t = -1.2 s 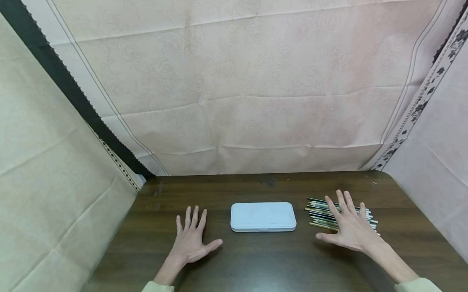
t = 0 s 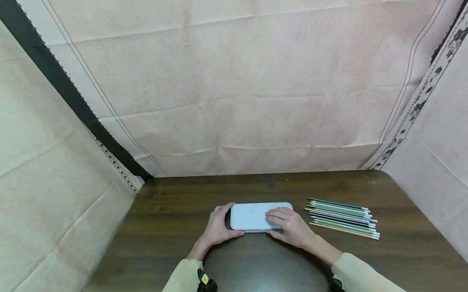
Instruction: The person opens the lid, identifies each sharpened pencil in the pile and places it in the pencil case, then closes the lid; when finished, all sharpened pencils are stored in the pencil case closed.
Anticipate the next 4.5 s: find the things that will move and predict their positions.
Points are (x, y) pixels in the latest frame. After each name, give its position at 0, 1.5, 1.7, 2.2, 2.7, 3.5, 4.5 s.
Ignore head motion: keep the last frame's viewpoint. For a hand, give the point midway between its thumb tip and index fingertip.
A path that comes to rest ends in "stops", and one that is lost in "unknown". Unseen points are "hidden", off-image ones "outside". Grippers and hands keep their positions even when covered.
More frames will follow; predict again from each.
light blue pencil case: (262, 217) (263, 214) (262, 210) (262, 206) stops
right hand: (264, 226) (282, 199) (284, 191) (286, 182) (287, 181) (338, 219) (358, 232)

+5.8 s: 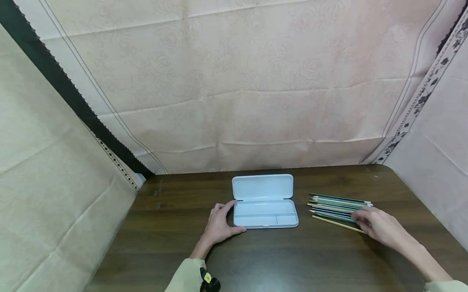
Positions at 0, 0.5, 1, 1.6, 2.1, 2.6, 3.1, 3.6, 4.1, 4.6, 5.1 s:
blue pencil: (339, 214) (318, 210) (300, 209) (282, 208) (272, 208) (265, 210) stops
right hand: (353, 222) (332, 215) (314, 212) (297, 211) (283, 209) (276, 210) (273, 211) (278, 209) (329, 209) (356, 220) (365, 225)

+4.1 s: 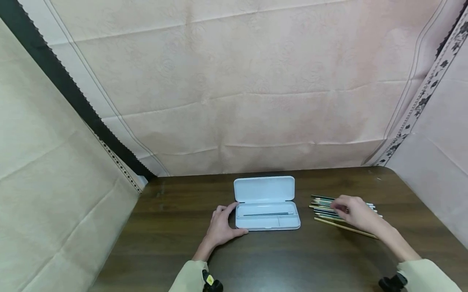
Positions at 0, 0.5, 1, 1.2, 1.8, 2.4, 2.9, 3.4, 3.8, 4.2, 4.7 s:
yellow sharpened pencil: hidden (345, 219) (345, 220) (345, 220) (345, 220) (339, 216) (327, 213) (310, 211) (296, 209) (285, 211) (276, 211)
right hand: (331, 211) (358, 221) (367, 226) (368, 226) (367, 227) (359, 222) (342, 218) (323, 214) (310, 213) (300, 213) (289, 213)

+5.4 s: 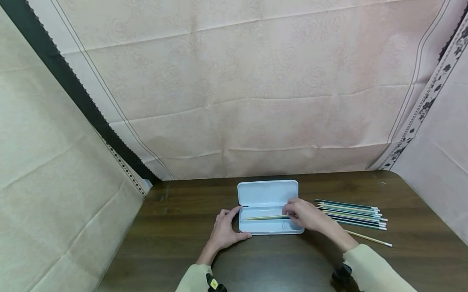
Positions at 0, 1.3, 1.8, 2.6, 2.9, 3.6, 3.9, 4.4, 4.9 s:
teal green pencil: hidden hidden (348, 221) (348, 222) (347, 222) (343, 220) (334, 217) (320, 215) (302, 215)
right hand: (284, 217) (337, 217) (360, 224) (366, 228) (366, 228) (359, 225) (349, 222) (331, 218) (313, 218)

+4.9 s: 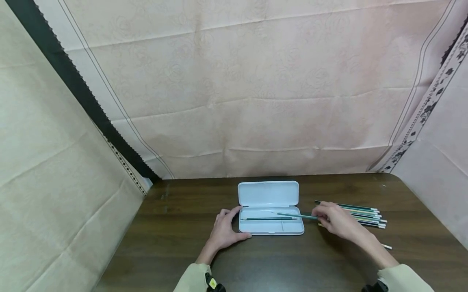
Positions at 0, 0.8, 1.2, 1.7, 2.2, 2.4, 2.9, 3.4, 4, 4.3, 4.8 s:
teal green pencil: (302, 216) (280, 216) (273, 217) (269, 217) (269, 217) (269, 217) (270, 212) stops
right hand: (314, 219) (292, 217) (286, 217) (282, 218) (280, 218) (281, 219) (305, 214) (347, 219) (360, 219) stops

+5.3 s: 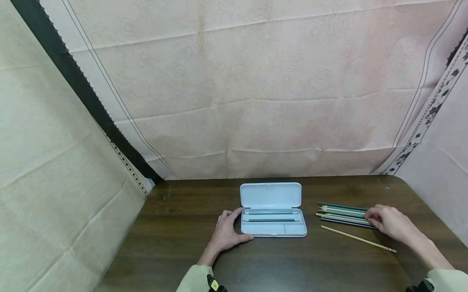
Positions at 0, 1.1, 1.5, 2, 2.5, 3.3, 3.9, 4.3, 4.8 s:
teal green pencil: (350, 212) (349, 212) (349, 212) (349, 213) (341, 214) (320, 214) (303, 214) (290, 214) (279, 215)
right hand: (366, 221) (369, 221) (369, 221) (368, 221) (356, 220) (333, 218) (315, 218) (303, 217) (294, 216)

